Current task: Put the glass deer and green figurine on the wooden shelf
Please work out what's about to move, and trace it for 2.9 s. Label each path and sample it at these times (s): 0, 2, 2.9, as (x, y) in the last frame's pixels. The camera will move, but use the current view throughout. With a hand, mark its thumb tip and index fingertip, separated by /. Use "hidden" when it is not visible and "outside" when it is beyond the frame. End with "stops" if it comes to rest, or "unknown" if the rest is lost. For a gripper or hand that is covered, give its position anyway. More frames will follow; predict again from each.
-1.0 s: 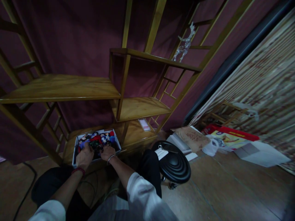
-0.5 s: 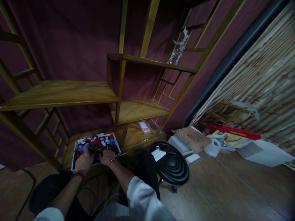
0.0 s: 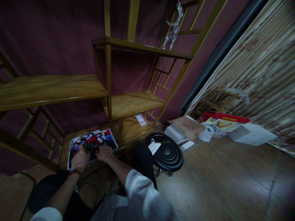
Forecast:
left hand: (87, 150)/(84, 147) (87, 146)/(85, 146) (91, 144)/(87, 143)

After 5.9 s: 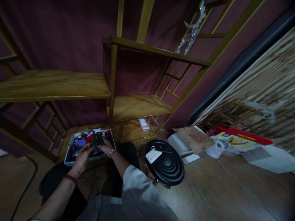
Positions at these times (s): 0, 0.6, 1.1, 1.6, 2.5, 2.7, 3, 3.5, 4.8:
green figurine: (97, 141) (96, 141) (93, 136) (87, 135) (80, 134) (77, 134) (73, 136) (72, 137) (76, 127)
left hand: (95, 146)/(93, 144) (95, 146)/(92, 143) (92, 145)/(90, 141) (87, 145)/(84, 141) (76, 148)/(75, 141) (72, 149)/(71, 142) (71, 148)/(69, 142) (70, 147)/(66, 137) (62, 135)/(72, 128)
right hand: (97, 146)/(96, 139) (98, 140)/(97, 138) (95, 139)/(94, 135) (96, 136)/(93, 132) (87, 138)/(87, 127) (83, 140)/(86, 127) (78, 142)/(80, 128) (75, 139)/(79, 123) (87, 135)/(87, 117)

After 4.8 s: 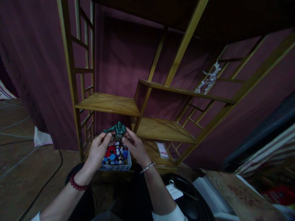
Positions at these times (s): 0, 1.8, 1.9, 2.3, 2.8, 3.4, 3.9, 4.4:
green figurine: (118, 132) (118, 143) (117, 145) (116, 146) (116, 145) (116, 146) (116, 145) (117, 144)
left hand: (113, 134)/(115, 132) (114, 146)/(114, 144) (115, 148)/(115, 145) (115, 150)/(115, 146) (115, 150)/(113, 146) (113, 147)/(112, 147) (114, 145)/(112, 143) (112, 144)/(109, 141)

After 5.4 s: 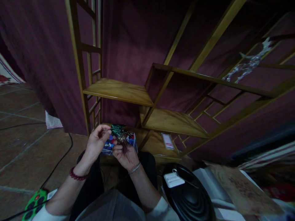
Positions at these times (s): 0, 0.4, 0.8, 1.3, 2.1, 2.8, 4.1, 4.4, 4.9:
green figurine: (121, 134) (120, 135) (119, 137) (120, 136) (124, 135) (144, 133) (174, 131) (176, 133) (175, 136)
left hand: (113, 132)/(110, 129) (112, 132)/(110, 129) (111, 133)/(110, 131) (112, 133)/(112, 130) (119, 135)/(120, 129) (146, 141)/(141, 128) (174, 138)/(170, 131) (179, 140)/(174, 134) (178, 143)/(170, 137)
right hand: (122, 140)/(117, 137) (121, 142)/(116, 138) (121, 142)/(116, 141) (121, 143)/(121, 144) (130, 142)/(127, 136) (149, 143)/(148, 139) (174, 146)/(173, 136) (177, 149)/(176, 138) (178, 153)/(176, 142)

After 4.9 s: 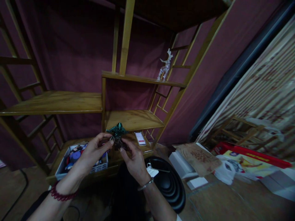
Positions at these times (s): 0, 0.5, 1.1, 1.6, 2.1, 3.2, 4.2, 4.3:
green figurine: (118, 134) (126, 128) (143, 111) (162, 90) (174, 68) (157, 55) (147, 61) (147, 61)
left hand: (115, 141)/(114, 137) (121, 138)/(121, 131) (139, 118)/(137, 112) (159, 97)/(153, 94) (167, 78)/(164, 73) (155, 60)/(154, 58) (141, 68)/(143, 64) (141, 68)/(143, 64)
right hand: (123, 149)/(121, 139) (131, 145)/(129, 135) (147, 127)/(146, 116) (166, 109)/(165, 99) (176, 89)/(176, 79) (162, 68)/(160, 61) (150, 72)/(150, 67) (150, 72)/(150, 68)

